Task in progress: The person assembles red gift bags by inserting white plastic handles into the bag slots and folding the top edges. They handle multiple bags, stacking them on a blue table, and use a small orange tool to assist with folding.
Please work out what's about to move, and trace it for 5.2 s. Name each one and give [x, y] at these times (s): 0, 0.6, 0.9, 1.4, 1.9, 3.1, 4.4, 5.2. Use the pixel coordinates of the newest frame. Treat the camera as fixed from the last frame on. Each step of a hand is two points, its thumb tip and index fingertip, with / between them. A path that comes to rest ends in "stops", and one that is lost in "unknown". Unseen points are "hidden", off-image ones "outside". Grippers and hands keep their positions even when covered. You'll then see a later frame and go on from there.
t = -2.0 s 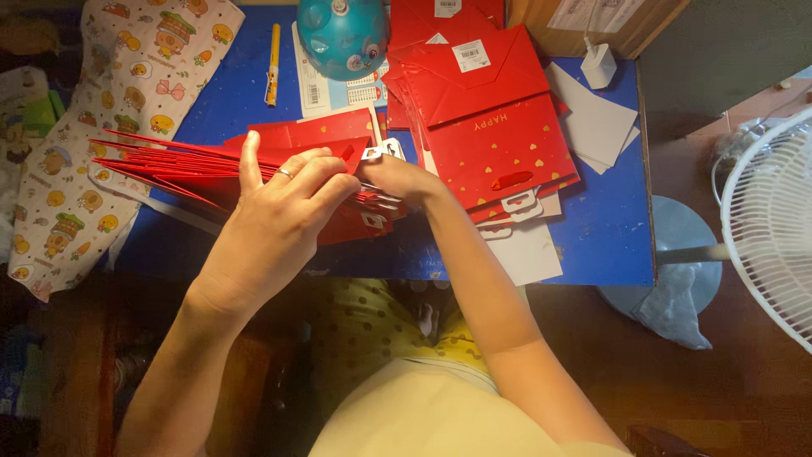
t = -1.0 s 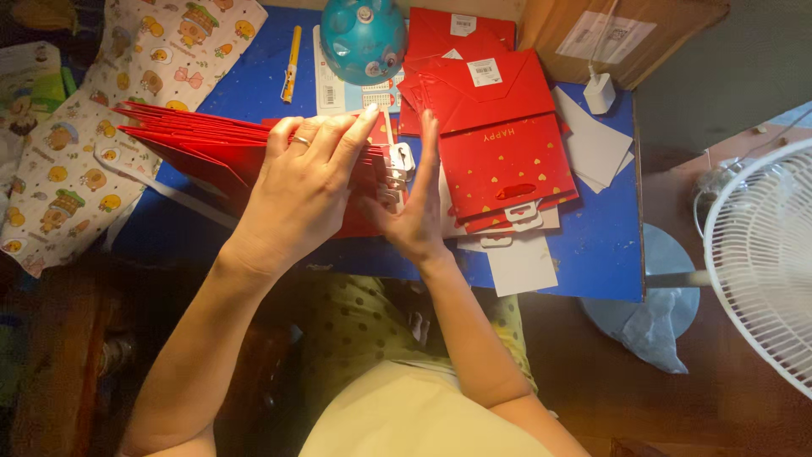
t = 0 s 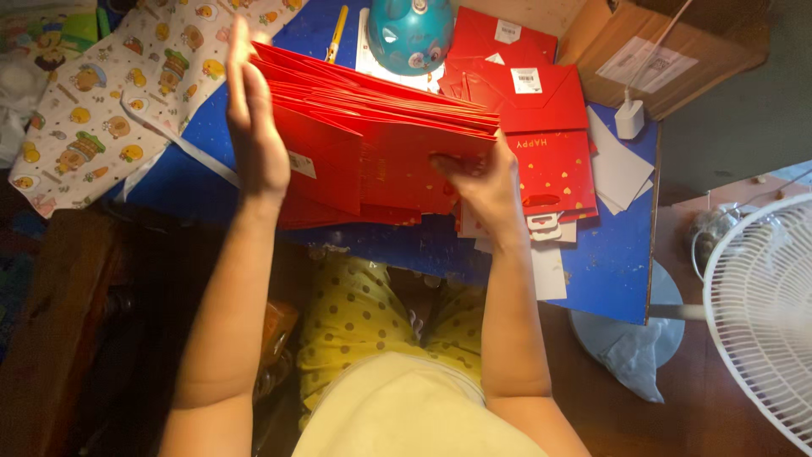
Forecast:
first bunch of red gift bags: [368, 142] [354, 115] [345, 154] stops
second bunch of red gift bags: [539, 137] [539, 137] [539, 137] [539, 137] [535, 140] [563, 149] [598, 187] [583, 188]
left hand: [234, 76]/[236, 29] [273, 80]/[200, 10] [413, 226]/[413, 155] [461, 228]/[472, 164] [473, 230]/[502, 189] [557, 225]/[602, 199] [538, 190]/[564, 177] [532, 182]/[583, 150]
right hand: [440, 157]/[458, 119] [432, 95]/[446, 79] [391, 118]/[397, 108] [569, 189]/[579, 176] [589, 198]/[585, 193] [564, 239]/[601, 205] [505, 288]/[563, 274] [497, 293]/[505, 263]

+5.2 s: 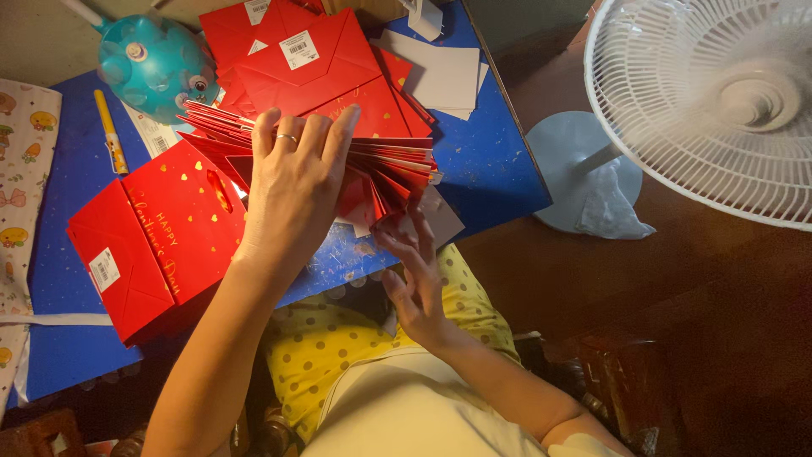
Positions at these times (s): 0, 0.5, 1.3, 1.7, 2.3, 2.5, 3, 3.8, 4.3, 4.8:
left hand: [331, 160]/[347, 102] [338, 176]/[348, 109] [331, 163]/[346, 92] [333, 159]/[347, 87] [334, 157]/[346, 87] [329, 163]/[345, 92] [326, 174]/[345, 101] [327, 177]/[345, 112] [321, 174]/[342, 106] [327, 177]/[365, 109]
right hand: [389, 270]/[379, 239] [396, 250]/[402, 213] [365, 297]/[409, 243] [367, 290]/[415, 232] [384, 287]/[404, 243] [410, 247]/[403, 223] [390, 223]/[385, 196] [406, 227]/[400, 221] [410, 246]/[433, 203] [418, 234]/[406, 215]

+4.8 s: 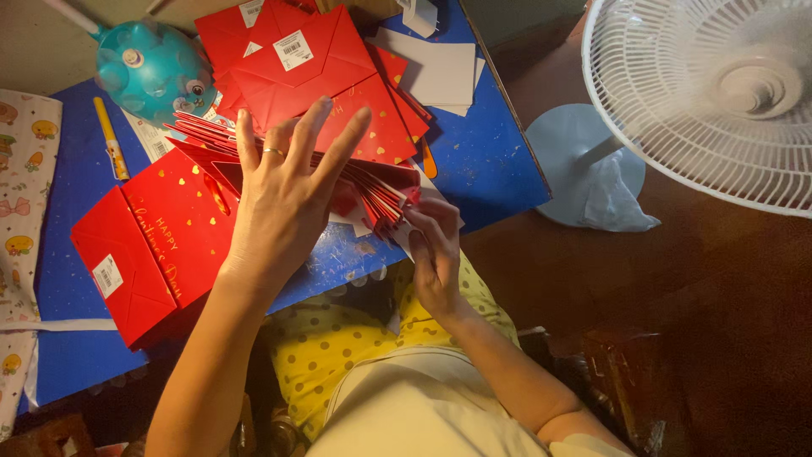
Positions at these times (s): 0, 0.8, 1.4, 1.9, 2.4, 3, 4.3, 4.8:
second bunch of red gift bags: [312, 171] [304, 177] [277, 171] [229, 167] [141, 238] [139, 232] stops
third bunch of red gift bags: [320, 86] [320, 86] [320, 86] [320, 86] [320, 86] [330, 107] [324, 111] [325, 161]
left hand: [324, 178]/[359, 109] [331, 195]/[352, 165] [312, 178]/[325, 175] [320, 282]/[344, 286] [284, 270]/[233, 216] [359, 202]/[348, 163] [330, 161]/[264, 113] [394, 184]/[395, 118]
right hand: [418, 232]/[405, 213] [360, 181]/[349, 169] [393, 262]/[440, 158] [398, 167]/[412, 165] [241, 182]/[239, 179] [421, 159]/[420, 136] [420, 158]/[418, 139] [406, 199]/[449, 109]

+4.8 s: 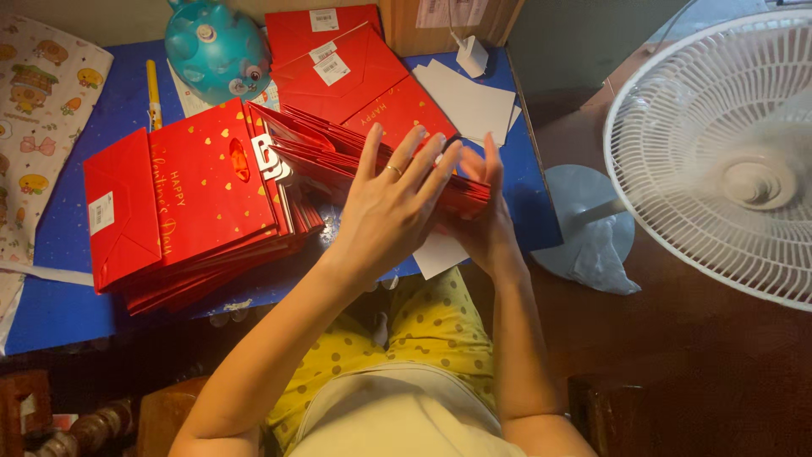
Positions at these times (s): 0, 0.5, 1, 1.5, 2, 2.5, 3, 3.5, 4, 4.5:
third bunch of red gift bags: [370, 165] [369, 153] [397, 151] [395, 153] [391, 157] [391, 159] [388, 165] [380, 159] [423, 161] [411, 191]
left hand: [432, 200]/[451, 140] [416, 185]/[429, 121] [473, 158]/[490, 122] [456, 137]/[462, 103] [427, 147]/[442, 79] [315, 106]/[273, 52] [280, 140]/[270, 96] [419, 157]/[436, 95] [369, 167]/[369, 159] [337, 196]/[324, 196]
right hand: [431, 217]/[489, 144] [412, 217]/[497, 163] [501, 162]/[507, 149] [489, 142]/[490, 126] [469, 154]/[529, 107] [460, 157]/[471, 147] [429, 175]/[509, 106] [441, 176]/[486, 128] [533, 196]/[533, 180] [450, 245]/[463, 218]

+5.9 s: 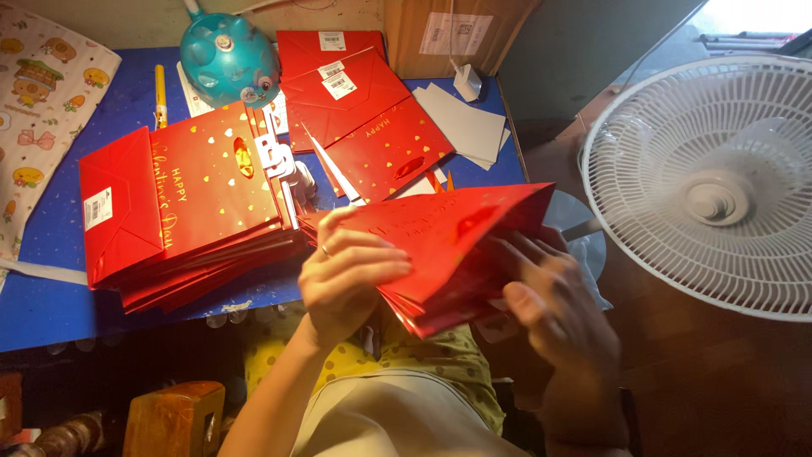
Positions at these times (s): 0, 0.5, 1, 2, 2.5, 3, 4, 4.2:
third bunch of red gift bags: [438, 254] [508, 277] [378, 252] [157, 180] stops
single red gift bag: [368, 124] [368, 124] [368, 124] [364, 126] [357, 102] [356, 111] [380, 137] [383, 144]
left hand: [385, 270]/[403, 264] [421, 275]/[423, 265] [353, 269]/[350, 246] [263, 214]/[236, 181] [271, 213]/[246, 177] [284, 207]/[258, 168] [382, 207]/[385, 189] [390, 200]/[391, 180]
right hand: [514, 293]/[494, 256] [649, 333]/[644, 273] [517, 293]/[526, 236] [402, 132]/[421, 108] [427, 103]/[423, 107] [413, 123]/[416, 120] [443, 178]/[441, 162] [420, 216]/[453, 178]

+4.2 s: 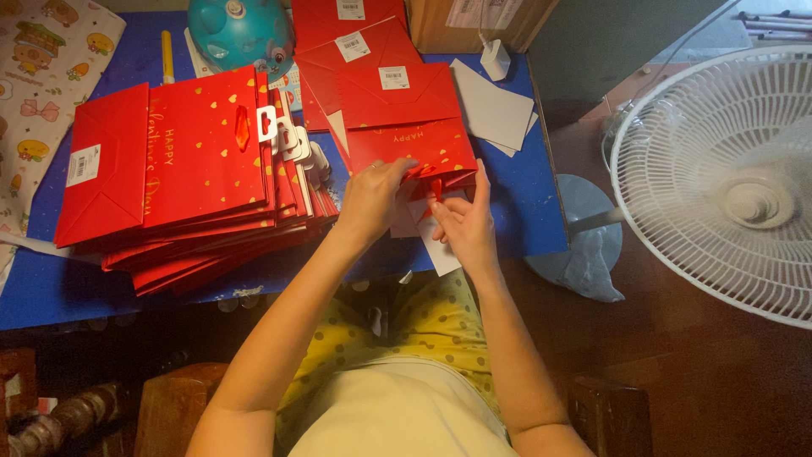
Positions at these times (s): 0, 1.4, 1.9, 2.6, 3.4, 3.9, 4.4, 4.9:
single red gift bag: [403, 127] [413, 151] [426, 147] [374, 94] [354, 63] [316, 55] stops
small bunch of red and pink gift bags: [349, 70] [349, 70] [349, 70] [349, 70] [448, 44] [399, 24] [371, 28] [380, 30]
flat red gift bag: [348, 15] [348, 15] [348, 15] [348, 15] [348, 15] [348, 15] [378, 84] [382, 52]
left hand: [407, 185]/[409, 165] [426, 182]/[419, 185] [425, 198]/[429, 156] [391, 154]/[394, 110] [357, 149]/[361, 86] [359, 119]/[328, 81] [345, 117]/[317, 81] [359, 137]/[321, 93]
right hand: [438, 204]/[475, 164] [456, 219]/[489, 175] [476, 199]/[474, 177] [447, 135]/[452, 104] [460, 108]/[466, 81] [433, 106]/[432, 96] [427, 129]/[440, 121] [400, 90]/[384, 91]

